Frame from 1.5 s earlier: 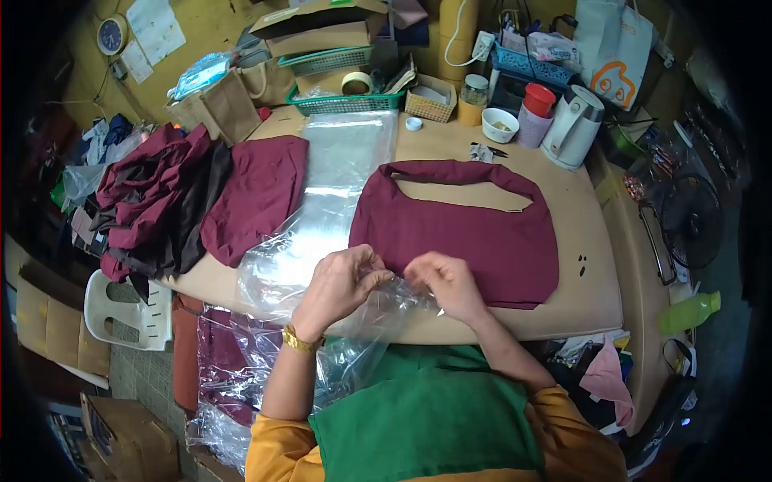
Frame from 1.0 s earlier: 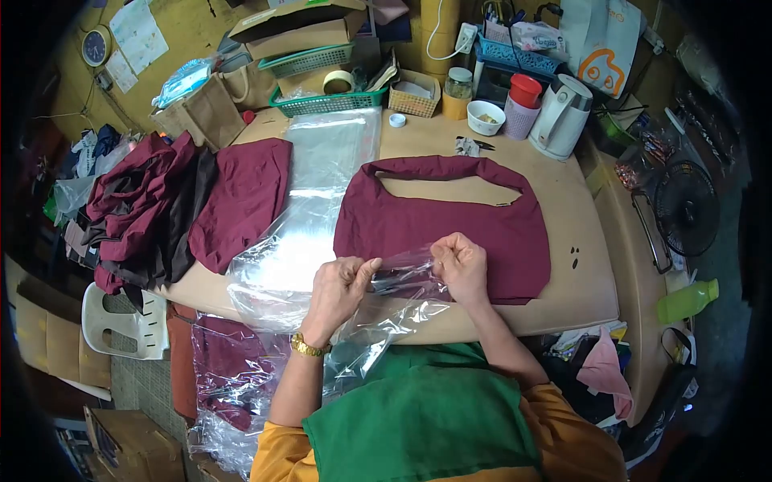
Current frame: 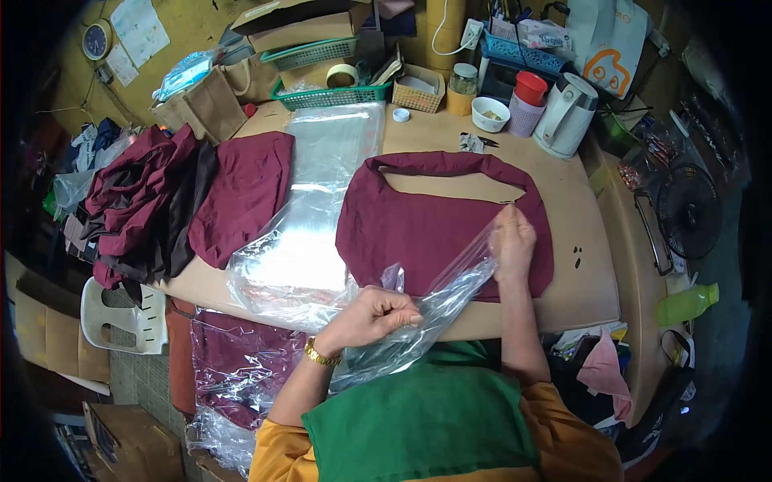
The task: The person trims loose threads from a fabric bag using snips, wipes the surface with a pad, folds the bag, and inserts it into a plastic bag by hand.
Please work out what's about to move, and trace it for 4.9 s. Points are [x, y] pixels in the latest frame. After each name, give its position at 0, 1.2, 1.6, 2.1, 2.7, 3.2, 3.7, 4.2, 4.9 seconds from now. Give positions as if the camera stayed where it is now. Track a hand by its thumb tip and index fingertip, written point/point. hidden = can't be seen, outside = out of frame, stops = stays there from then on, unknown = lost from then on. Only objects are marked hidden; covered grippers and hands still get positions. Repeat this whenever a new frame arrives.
maroon fabric shoulder bag: [444, 231] [444, 231] [444, 231] [444, 231] [444, 231] [444, 231] [447, 236] [460, 234] [477, 260]
clear plastic bag: [410, 316] [414, 314] [402, 292] [373, 307] [375, 288] [379, 308] [240, 199] [317, 205] [349, 220]
left hand: [414, 314]/[416, 312] [319, 309]/[330, 299] [295, 289]/[306, 283] [257, 269]/[282, 256] [274, 277]/[281, 277] [249, 307]/[271, 286] [243, 243]/[222, 215] [437, 245]/[406, 209] [435, 324]/[440, 277]
right hand: [506, 207]/[498, 227] [536, 245]/[521, 262] [501, 262]/[489, 256] [479, 278]/[479, 284] [512, 246]/[487, 266] [496, 308]/[487, 311] [470, 280]/[466, 239] [445, 284]/[459, 248] [450, 226]/[447, 218]

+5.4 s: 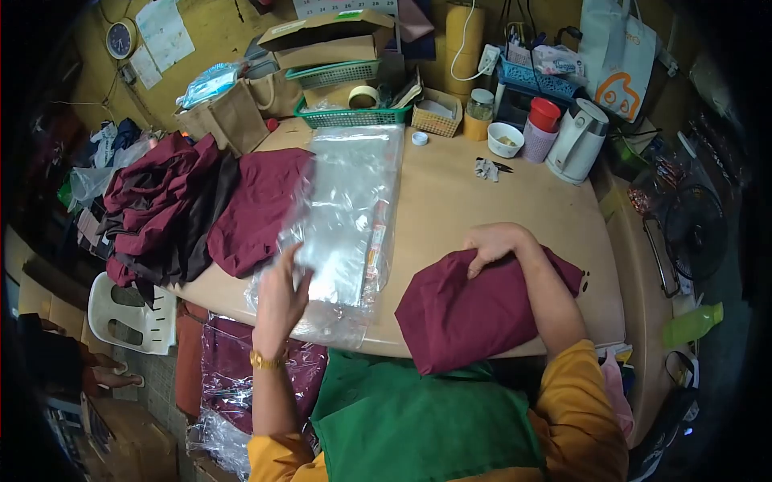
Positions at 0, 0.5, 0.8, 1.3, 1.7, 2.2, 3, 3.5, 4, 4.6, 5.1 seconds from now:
maroon fabric shoulder bag: [480, 307] [526, 230] [463, 217] [385, 310] [399, 264] [507, 249] [427, 256] [457, 234] [437, 271] [448, 285] [447, 279]
clear plastic bag: [332, 247] [338, 245] [318, 253] [310, 218] [362, 215] [466, 246] [449, 279] [465, 267] [457, 282] [466, 288] [458, 285]
left hand: [308, 274]/[300, 240] [362, 299]/[370, 269] [275, 296]/[285, 270] [359, 281]/[384, 240] [335, 260]/[323, 251] [424, 292]/[436, 254] [526, 349]/[543, 322] [470, 366]/[486, 342] [386, 298]/[351, 249] [405, 325]/[370, 266] [367, 319]/[340, 276]
right hand: [475, 274]/[469, 265] [556, 228]/[557, 215] [511, 223]/[512, 206] [379, 275]/[381, 252] [422, 234]/[426, 221] [465, 251]/[468, 235] [421, 243]/[428, 206] [390, 247]/[395, 212] [421, 235]/[424, 213] [421, 260]/[418, 218] [398, 334]/[394, 318]

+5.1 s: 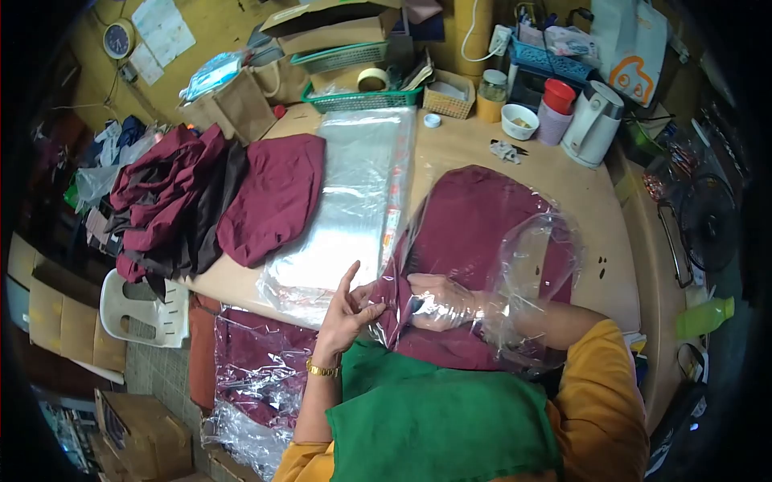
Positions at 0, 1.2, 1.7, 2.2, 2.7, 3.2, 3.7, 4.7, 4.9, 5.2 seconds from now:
maroon fabric shoulder bag: [464, 265] [459, 257] [462, 272] [460, 266] [458, 268] [378, 257] [376, 230] [387, 258] stops
clear plastic bag: [476, 271] [471, 268] [477, 277] [477, 268] [472, 274] [407, 257] [449, 206] [449, 263] stops
left hand: [383, 308]/[354, 263] [461, 314]/[456, 298] [396, 275]/[379, 260] [388, 288]/[370, 295] [399, 294]/[381, 294] [317, 282]/[309, 278] [324, 264]/[293, 234] [389, 252]/[363, 221] stops
right hand: [415, 323]/[410, 306] [404, 324]/[381, 302] [425, 241]/[423, 210] [432, 211]/[440, 191] [411, 231]/[404, 196] [525, 249]/[496, 208] [606, 146]/[590, 145] [568, 213]/[566, 216] [565, 244]/[563, 232] [595, 213]/[600, 207]

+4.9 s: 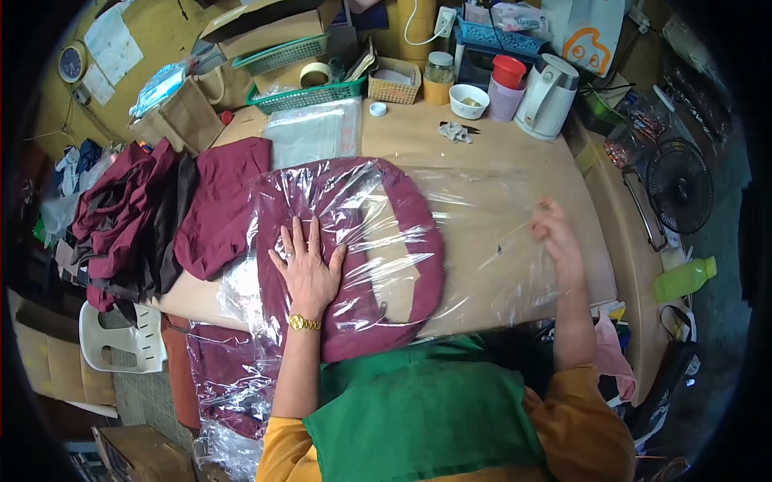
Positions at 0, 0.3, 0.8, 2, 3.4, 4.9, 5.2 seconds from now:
maroon fabric shoulder bag: [340, 259] [343, 258] hidden [341, 260] [344, 254] [284, 287] [294, 292]
clear plastic bag: [401, 255] [404, 254] [402, 253] [376, 256] [381, 248] [348, 279] [332, 275]
right hand: [526, 220]/[523, 208] [554, 184]/[559, 179] [542, 204]/[540, 201] [508, 316]/[491, 306] [489, 201]/[508, 194] [418, 198]/[417, 205] [472, 195]/[477, 199]

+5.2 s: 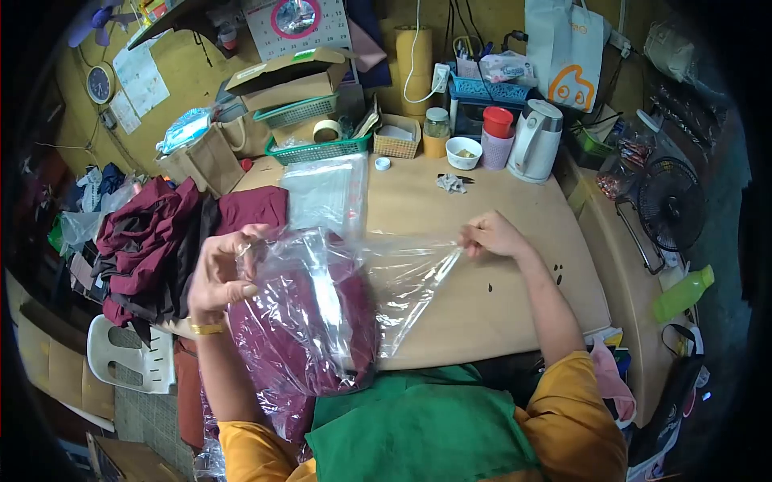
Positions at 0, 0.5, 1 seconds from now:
maroon fabric shoulder bag: [304, 316] [294, 318] [286, 324]
clear plastic bag: [335, 304] [327, 308] [310, 313]
left hand: [262, 285]/[254, 268] [220, 249]/[210, 243] [208, 283]/[198, 264]
right hand: [459, 239]/[464, 242] [478, 239]/[483, 229] [470, 225]/[478, 222]

